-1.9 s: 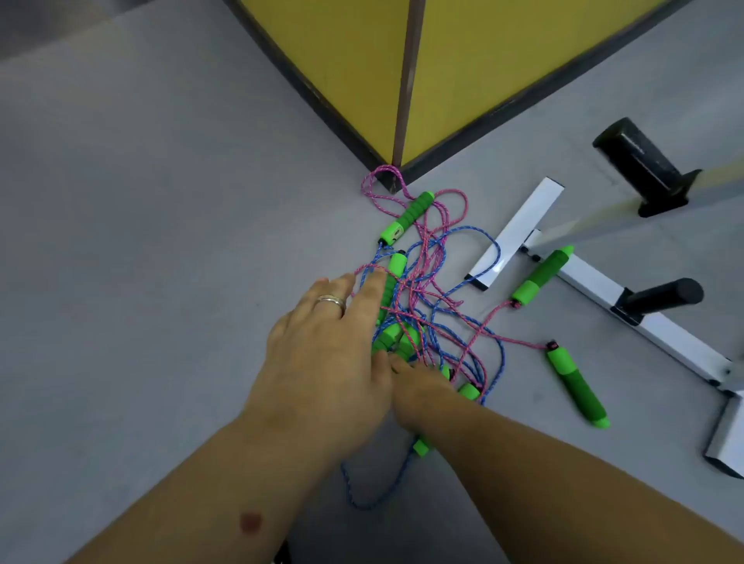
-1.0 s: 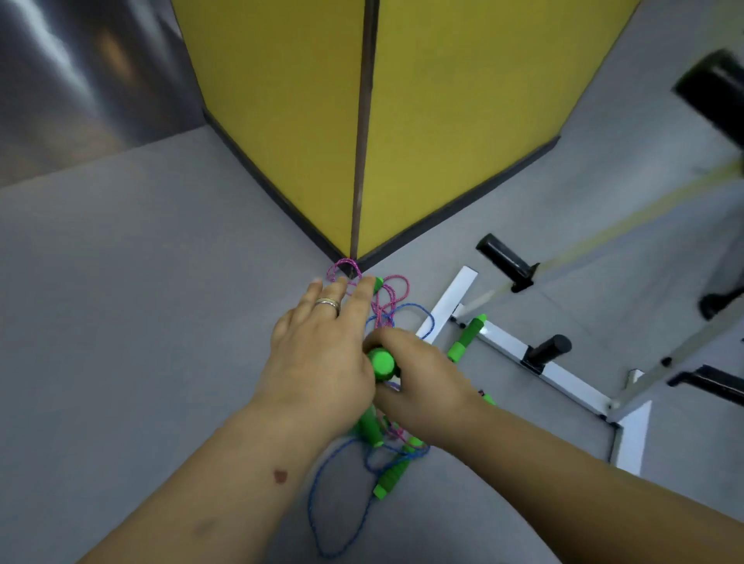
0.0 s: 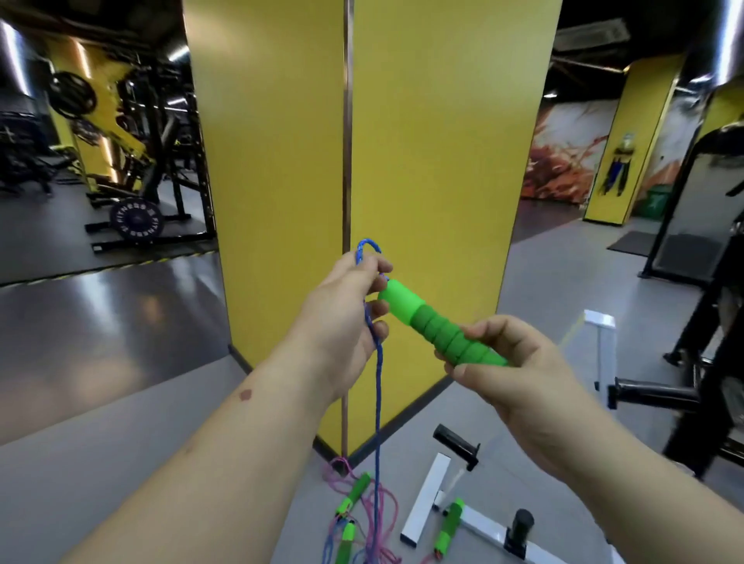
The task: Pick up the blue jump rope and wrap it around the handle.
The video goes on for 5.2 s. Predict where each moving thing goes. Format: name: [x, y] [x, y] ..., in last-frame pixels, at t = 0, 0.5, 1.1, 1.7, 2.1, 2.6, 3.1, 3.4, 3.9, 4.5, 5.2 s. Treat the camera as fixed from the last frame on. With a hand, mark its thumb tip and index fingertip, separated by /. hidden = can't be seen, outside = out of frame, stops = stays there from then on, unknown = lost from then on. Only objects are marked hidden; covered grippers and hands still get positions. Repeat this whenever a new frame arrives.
blue jump rope with green handles: [439, 330] [419, 269] [424, 330] [348, 217] [395, 313] [358, 256] [361, 171] [368, 279] [341, 174] [370, 238] [384, 287]
left hand: [370, 260]/[385, 271] [424, 231]/[416, 242] [435, 362]/[444, 335] [370, 234]/[372, 206] [412, 333]/[413, 299] [376, 279]/[383, 244] [374, 184]/[375, 144] [385, 303]/[392, 266] [354, 184]/[354, 148] [386, 256]/[390, 216] [393, 315]/[402, 278]
right hand: [452, 377]/[464, 339] [401, 353]/[403, 325] [402, 171]/[389, 173] [430, 293]/[419, 317] [421, 159]/[387, 173] [432, 232]/[411, 254] [410, 291]/[373, 320] [440, 172]/[416, 189] [398, 300]/[365, 327] [421, 201]/[382, 204] [403, 115]/[359, 131]

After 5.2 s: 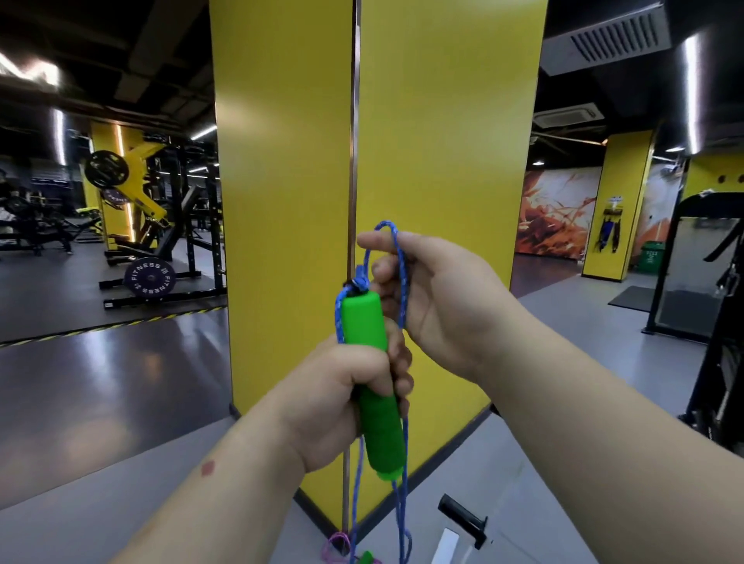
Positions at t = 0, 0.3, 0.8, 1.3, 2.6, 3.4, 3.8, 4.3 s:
blue jump rope with green handles: [375, 384] [343, 306] [376, 412] [361, 332] [390, 386] [421, 404] [384, 367] [393, 378]
left hand: [386, 396]/[393, 366] [354, 306]/[356, 278] [387, 423]/[395, 390] [375, 335]/[380, 305] [381, 366]/[396, 333] [452, 380]/[463, 362] [412, 345]/[429, 331] [416, 364]/[435, 348]
right hand: [393, 240]/[360, 249] [388, 367]/[361, 392] [403, 272]/[372, 272] [428, 297]/[412, 321] [400, 210]/[372, 228] [472, 169]/[433, 186] [377, 301]/[361, 319] [408, 303]/[374, 296]

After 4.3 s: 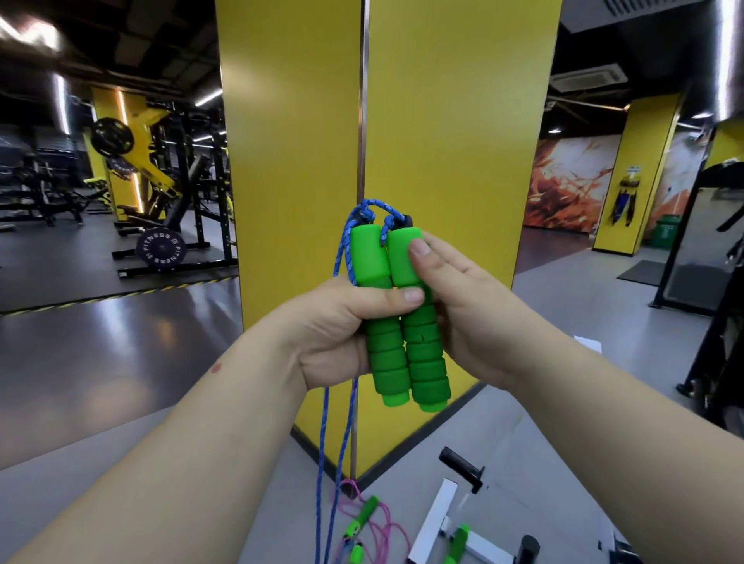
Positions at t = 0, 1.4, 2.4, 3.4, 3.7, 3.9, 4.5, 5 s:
blue jump rope with green handles: [400, 316] [446, 338] [428, 330] [378, 317] [344, 316] [357, 319] [368, 311] [378, 356]
left hand: [420, 303]/[438, 293] [423, 324]/[400, 324] [409, 363]/[400, 320] [328, 353]/[358, 321] [290, 336]/[320, 312] [299, 337]/[343, 308] [327, 350]/[336, 328] [317, 359]/[349, 348]
right hand: [414, 248]/[383, 244] [439, 275]/[439, 278] [428, 308]/[417, 305] [434, 331]/[432, 345] [445, 328]/[436, 321] [405, 352]/[395, 308] [404, 335]/[411, 361] [394, 296]/[413, 317]

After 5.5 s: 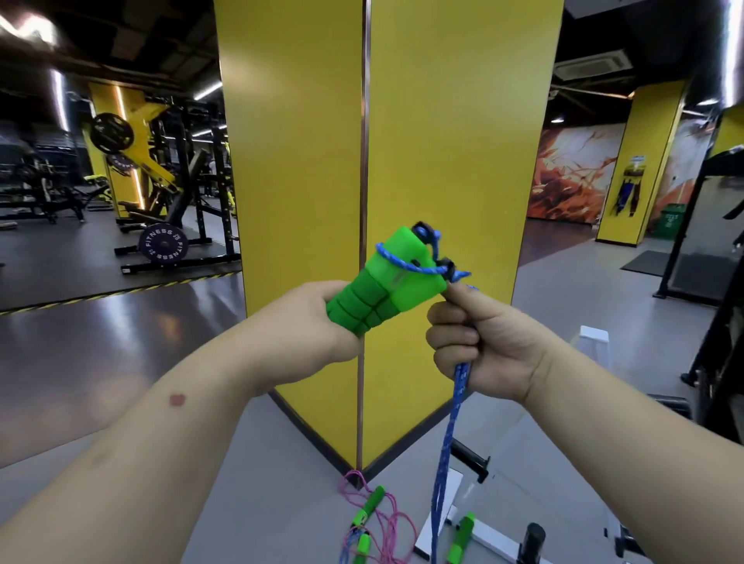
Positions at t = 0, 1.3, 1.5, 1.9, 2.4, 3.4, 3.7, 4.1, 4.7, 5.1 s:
blue jump rope with green handles: [381, 285] [337, 267] [329, 296] [393, 348] [343, 300] [363, 307] [382, 353] [370, 291] [369, 300] [395, 368]
left hand: [352, 352]/[374, 335] [310, 319]/[302, 312] [282, 333]/[292, 327] [323, 364]/[353, 365] [300, 333]/[307, 329] [316, 338]/[321, 335] [309, 361]/[340, 365] [331, 344]/[331, 329] [332, 338]/[325, 336] [334, 369]/[352, 377]
right hand: [440, 281]/[458, 304] [380, 322]/[389, 362] [376, 332]/[398, 355] [392, 309]/[405, 318] [373, 335]/[391, 351] [376, 344]/[412, 359] [400, 284]/[416, 276] [410, 309]/[417, 311] [406, 346]/[428, 371] [403, 342]/[414, 330]

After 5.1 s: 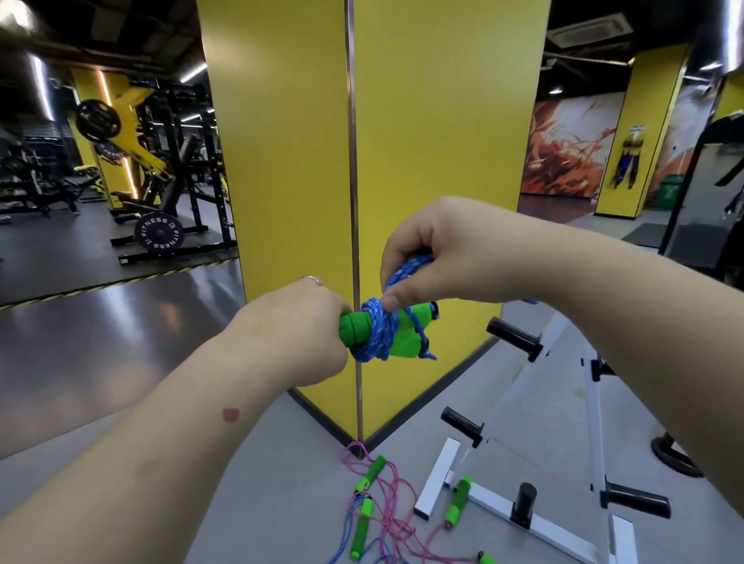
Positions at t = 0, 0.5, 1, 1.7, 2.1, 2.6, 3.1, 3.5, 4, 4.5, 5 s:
blue jump rope with green handles: [375, 329] [387, 313] [370, 285] [350, 349] [331, 385] [334, 382] [340, 367] [331, 346] [317, 373] [359, 316] [342, 351]
left hand: [321, 334]/[338, 340] [365, 327]/[351, 287] [365, 236]/[324, 209] [353, 318]/[375, 271] [364, 349]/[390, 323] [369, 333]/[382, 290] [355, 311]/[367, 276] [329, 298]/[342, 250] [340, 350]/[373, 304] [368, 323]/[399, 285] [359, 322]/[377, 286]
right hand: [379, 302]/[390, 292] [380, 270]/[387, 273] [388, 235]/[396, 240] [394, 307]/[392, 301] [415, 286]/[403, 273] [372, 275]/[361, 273] [383, 277]/[361, 273] [391, 276]/[385, 264] [375, 283]/[371, 278] [394, 251]/[382, 249] [379, 241]/[361, 228]

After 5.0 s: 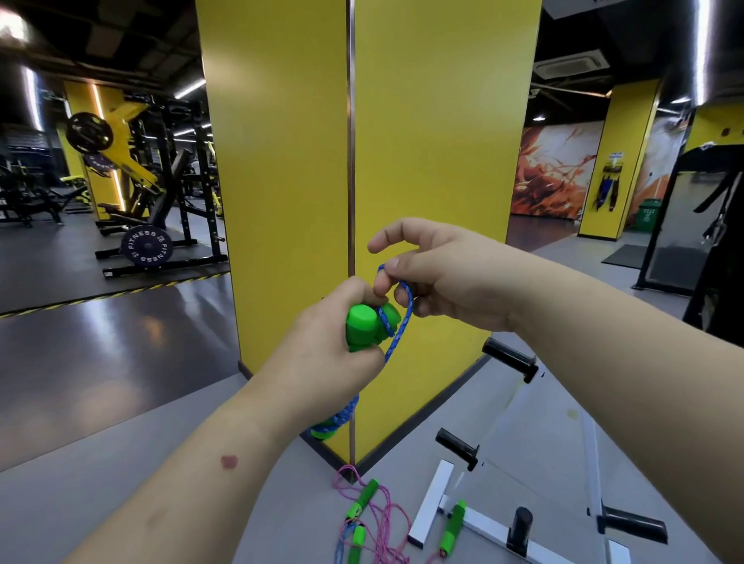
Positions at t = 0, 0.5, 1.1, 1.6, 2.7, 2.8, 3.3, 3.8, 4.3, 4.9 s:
blue jump rope with green handles: [351, 378] [337, 360] [353, 381] [342, 375] [344, 409] [341, 408] [325, 380] [324, 404] [323, 400] [366, 373]
left hand: [368, 348]/[387, 312] [330, 308]/[330, 267] [365, 334]/[372, 276] [343, 324]/[345, 282] [377, 362]/[382, 333] [377, 357]/[373, 333] [342, 312]/[341, 280] [333, 352]/[341, 308] [359, 366]/[369, 334] [379, 323]/[387, 288]
right hand: [388, 266]/[371, 253] [379, 300]/[380, 307] [379, 221]/[363, 244] [421, 253]/[410, 259] [381, 270]/[380, 287] [370, 272]/[367, 290] [352, 294]/[341, 301] [377, 313]/[385, 284] [383, 321]/[392, 301] [397, 278]/[406, 275]

